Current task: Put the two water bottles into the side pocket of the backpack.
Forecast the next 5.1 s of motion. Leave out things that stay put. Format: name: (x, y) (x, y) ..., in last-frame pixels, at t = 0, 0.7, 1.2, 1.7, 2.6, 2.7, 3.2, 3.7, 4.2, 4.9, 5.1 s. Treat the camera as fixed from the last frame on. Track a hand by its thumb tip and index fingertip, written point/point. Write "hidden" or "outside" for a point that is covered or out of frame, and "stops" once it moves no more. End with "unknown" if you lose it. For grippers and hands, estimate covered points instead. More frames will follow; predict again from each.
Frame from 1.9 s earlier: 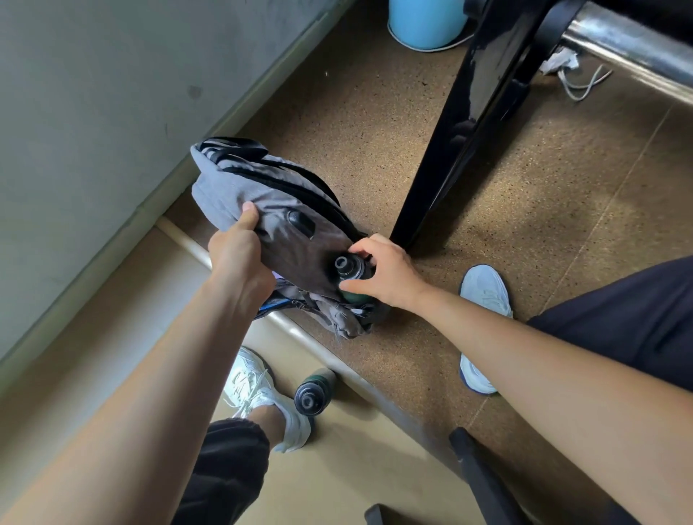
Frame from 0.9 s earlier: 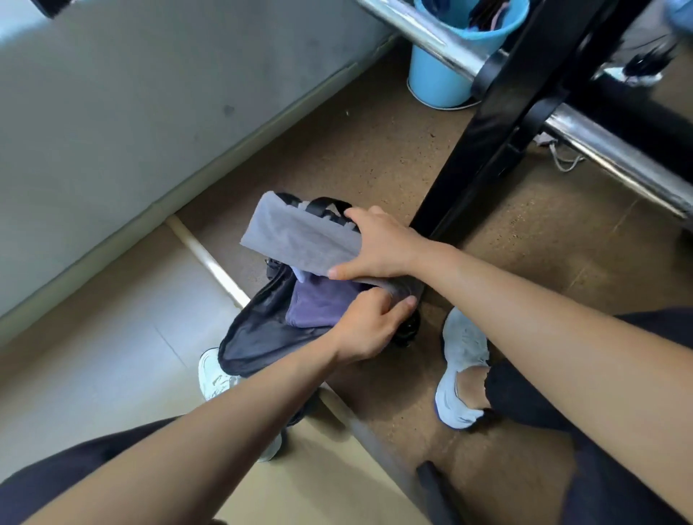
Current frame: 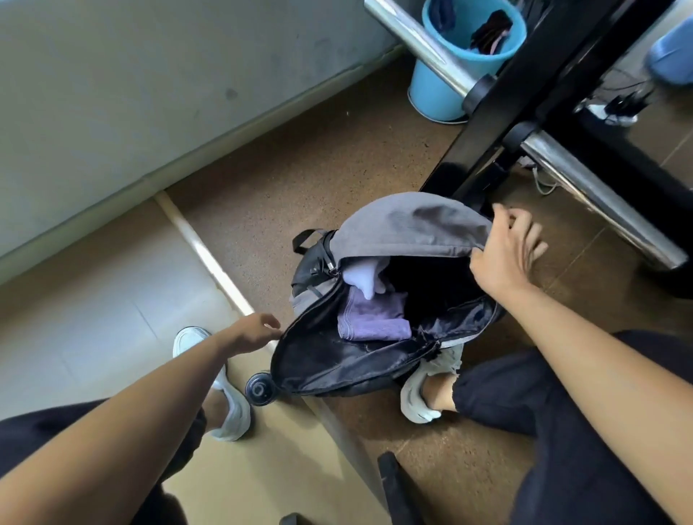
gray and black backpack: (384, 292) (361, 282) (355, 282) (356, 289) (356, 289) (356, 289) (381, 287) (374, 295) (368, 304) (368, 309) (377, 322)
green water bottle with black cap: (263, 388) (264, 389) (221, 328) (259, 257) (312, 212) (322, 218) (339, 208) (324, 230) (330, 271) (322, 283) (322, 294)
left hand: (281, 335)/(275, 331) (282, 353)/(284, 365) (228, 318)/(206, 307) (235, 246)/(216, 237) (264, 243)/(265, 250) (275, 252)/(276, 256) (332, 260)/(312, 258) (310, 287)/(303, 288) (296, 293)/(295, 293) (292, 302)/(287, 304) (288, 301)/(284, 299)
right hand: (477, 254)/(496, 210) (438, 255)/(428, 200) (416, 259)/(420, 200) (288, 271)/(278, 220) (293, 220)/(299, 181) (304, 225)/(314, 189) (332, 210)/(340, 176) (318, 227)/(318, 181) (347, 267)/(342, 246) (335, 286)/(322, 261) (326, 295)/(329, 272)

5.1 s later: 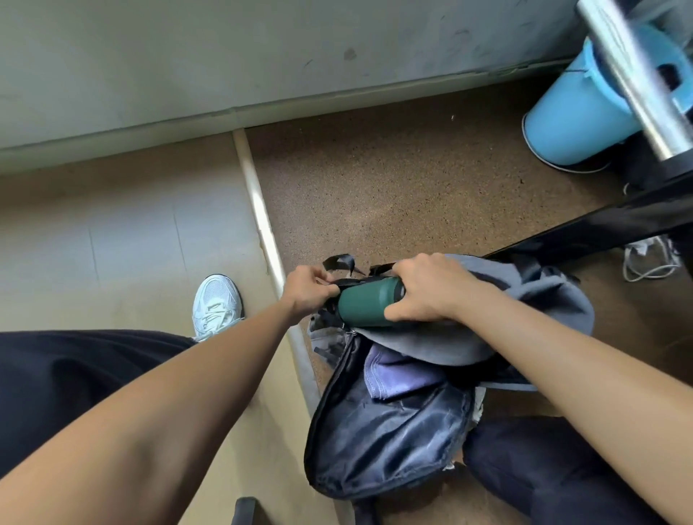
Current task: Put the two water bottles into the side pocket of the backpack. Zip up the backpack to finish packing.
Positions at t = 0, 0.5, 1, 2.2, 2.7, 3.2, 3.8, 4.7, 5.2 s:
gray and black backpack: (433, 363) (431, 352) (430, 343) (438, 349) (442, 353) (426, 351) (449, 355) (446, 344) (461, 358)
green water bottle with black cap: (374, 301) (363, 301) (360, 299) (369, 303) (375, 295) (352, 280) (364, 291) stops
left hand: (334, 293)/(331, 290) (333, 293)/(334, 296) (333, 296)/(330, 295) (360, 329)/(358, 279) (376, 310)/(373, 271) (354, 295)/(353, 260) (355, 308)/(369, 275) (338, 329)/(311, 312) (356, 381)/(359, 382)
right hand: (389, 312)/(397, 286) (398, 329)/(392, 296) (376, 328)/(388, 300) (411, 247)/(418, 253) (410, 250)/(420, 250) (411, 332)/(392, 282) (432, 267)/(411, 263) (427, 272)/(411, 266) (404, 333)/(409, 284)

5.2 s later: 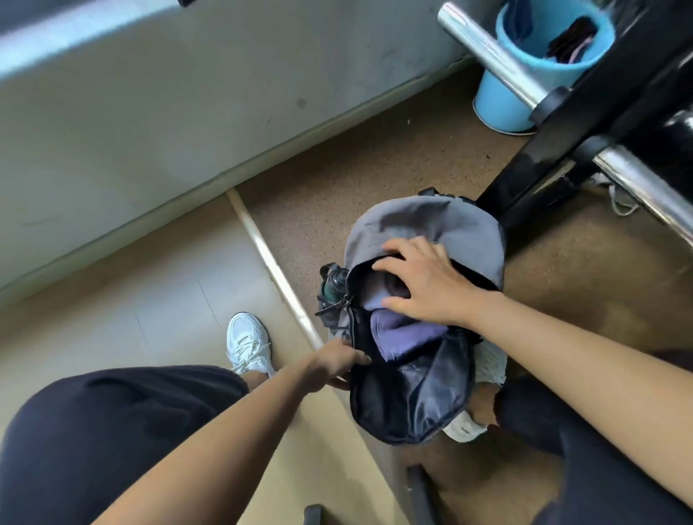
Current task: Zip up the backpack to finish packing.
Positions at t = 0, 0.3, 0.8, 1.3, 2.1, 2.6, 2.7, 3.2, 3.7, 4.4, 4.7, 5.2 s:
gray and black backpack: (422, 308) (424, 281) (422, 280) (422, 278) (422, 278) (426, 279) (426, 278) (414, 279) (414, 281) (405, 276) (405, 274) (399, 273)
left hand: (365, 363)/(368, 363) (373, 311)/(381, 319) (338, 300)/(328, 293) (340, 297)/(332, 317) (374, 235)/(357, 256) (381, 248)/(355, 244) (376, 246)/(356, 240) (359, 234)/(351, 224) (460, 255)/(455, 240) (447, 223)/(442, 224) (449, 213)/(437, 218) (446, 219)/(440, 219)
right hand: (381, 305)/(377, 267) (400, 354)/(398, 320) (431, 272)/(443, 276) (422, 270)/(426, 273) (360, 240)/(369, 247) (390, 227)/(417, 255) (410, 226)/(433, 254) (514, 260)/(493, 275) (496, 260)/(477, 269) (476, 323)/(462, 337) (456, 346)/(447, 361) (440, 323)/(443, 321)

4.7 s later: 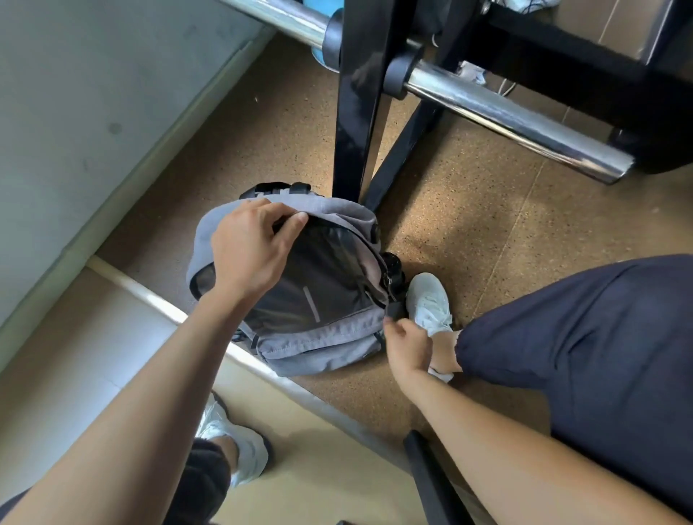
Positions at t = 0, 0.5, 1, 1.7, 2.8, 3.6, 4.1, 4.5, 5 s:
gray and black backpack: (298, 281) (294, 282) (296, 280) (289, 288) (302, 285) (292, 284) (299, 278) (311, 261) (310, 253)
left hand: (299, 205)/(295, 212) (301, 212)/(298, 213) (298, 209)/(298, 207) (224, 263)/(231, 272) (269, 332)/(273, 344) (217, 244)/(226, 276) (225, 290)/(255, 300) (359, 357)/(360, 353) (384, 344)/(376, 335)
right hand: (388, 319)/(386, 338) (366, 303)/(367, 299) (375, 274)/(375, 289) (276, 240)/(275, 213) (279, 241)/(274, 238) (277, 234)/(270, 229) (338, 245)/(339, 189) (386, 313)/(390, 314) (379, 318)/(383, 323)

